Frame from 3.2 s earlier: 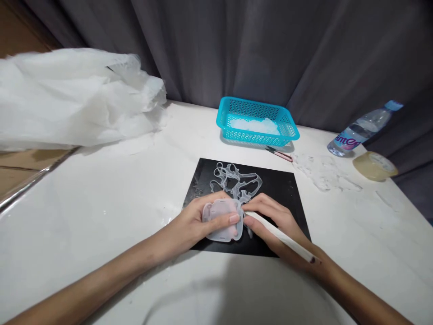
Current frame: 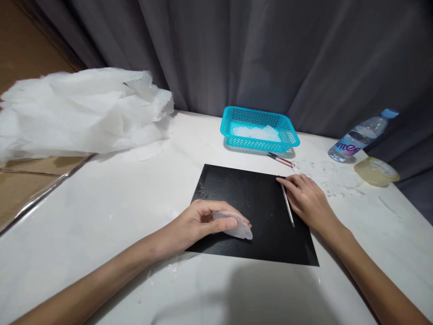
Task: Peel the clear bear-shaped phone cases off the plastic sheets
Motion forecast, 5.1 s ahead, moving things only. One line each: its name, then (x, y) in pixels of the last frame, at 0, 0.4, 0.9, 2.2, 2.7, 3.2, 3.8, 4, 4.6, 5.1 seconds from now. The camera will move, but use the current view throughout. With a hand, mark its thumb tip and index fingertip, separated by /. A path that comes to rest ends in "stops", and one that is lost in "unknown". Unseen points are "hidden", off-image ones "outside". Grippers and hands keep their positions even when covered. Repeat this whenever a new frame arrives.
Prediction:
white craft knife: (288, 202) (280, 196) stops
translucent plastic sheet of cases: (87, 107) (87, 107) (87, 107) (78, 110) (35, 47) (214, 207) (215, 212) (219, 204) (237, 199) (222, 208)
left hand: (240, 221)/(248, 226) (244, 219)/(231, 218) (235, 213)/(231, 214) (57, 67)/(64, 79) unknown
right hand: (289, 188)/(276, 180) (243, 230)/(237, 228) (340, 164)/(341, 167) (268, 196)/(263, 184) (268, 194)/(263, 185) (246, 217)/(236, 203) (242, 231)/(231, 235) (257, 211)/(248, 218) (281, 187)/(273, 190) (280, 203)/(285, 217)

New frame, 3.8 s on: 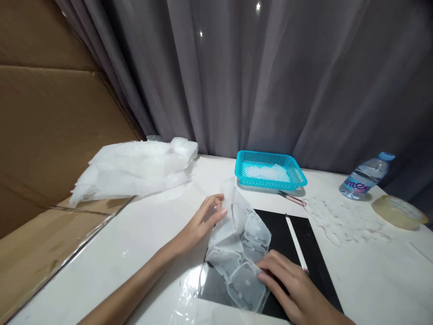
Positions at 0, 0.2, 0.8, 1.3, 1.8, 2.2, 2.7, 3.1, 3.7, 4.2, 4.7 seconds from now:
white craft knife: (296, 243) (296, 243) (296, 243) (296, 243) (296, 243) (296, 243) (296, 243) (296, 243) (296, 243) (304, 214) hidden
translucent plastic sheet of cases: (238, 251) (241, 243) (258, 239) (244, 248) (235, 244) (238, 250) (255, 267) (270, 276) (262, 266) (263, 267) (262, 262)
left hand: (225, 209)/(222, 214) (219, 198)/(217, 201) (221, 201)/(224, 199) (210, 205)/(208, 202) (221, 210)/(223, 207) (236, 218)/(239, 215) (255, 230)/(253, 221) (254, 247)/(265, 247) (248, 217)/(241, 203) (241, 212)/(231, 211) (239, 214)/(229, 213)
right hand: (264, 275)/(253, 278) (277, 253)/(269, 261) (298, 229)/(292, 231) (299, 245)/(307, 262) (293, 228)/(294, 226) (287, 235)/(280, 221) (291, 234)/(286, 229) (309, 238)/(293, 247) (300, 228)/(304, 224) (305, 217)/(303, 204) (295, 196)/(295, 197)

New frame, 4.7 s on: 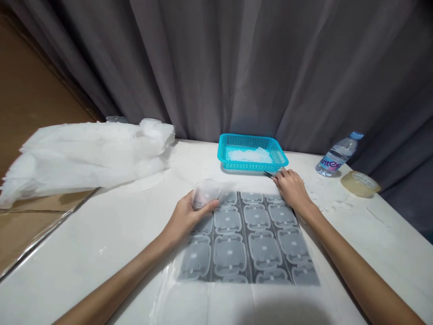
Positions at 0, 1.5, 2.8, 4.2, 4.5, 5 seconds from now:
pink thread snips: (272, 176) (268, 183) (258, 169) (254, 172) stops
left hand: (220, 200)/(211, 200) (242, 194)/(235, 185) (238, 181)/(239, 186) stops
right hand: (276, 178)/(275, 180) (262, 181)/(264, 185) (251, 173)/(254, 171) (246, 174)/(251, 174) (249, 176)/(251, 174) (248, 178)/(248, 176)

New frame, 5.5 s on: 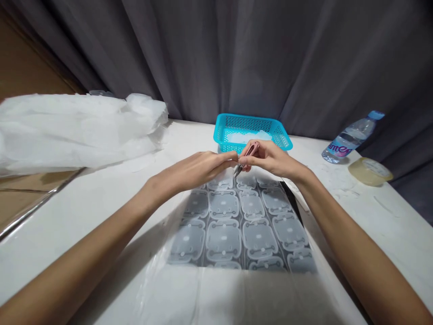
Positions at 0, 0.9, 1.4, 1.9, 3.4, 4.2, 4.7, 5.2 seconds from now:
right hand: (237, 162)/(242, 161) (244, 160)/(247, 160) (239, 165)/(242, 164) (237, 166)/(241, 166) (242, 164)/(243, 165) (238, 169)/(241, 171) stops

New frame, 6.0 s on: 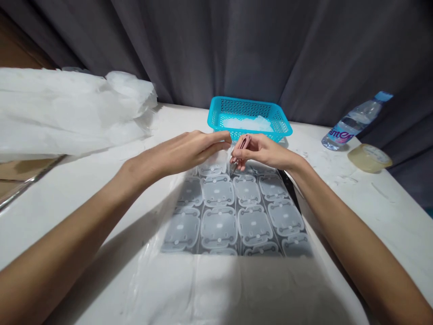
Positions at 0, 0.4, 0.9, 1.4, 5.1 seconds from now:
pink thread snips: (241, 151) (239, 151) (242, 153) (240, 151) (235, 162)
right hand: (232, 153)/(236, 158) (230, 156)/(234, 158) (235, 152)/(239, 155) (233, 151)/(236, 154) (224, 168)/(231, 169)

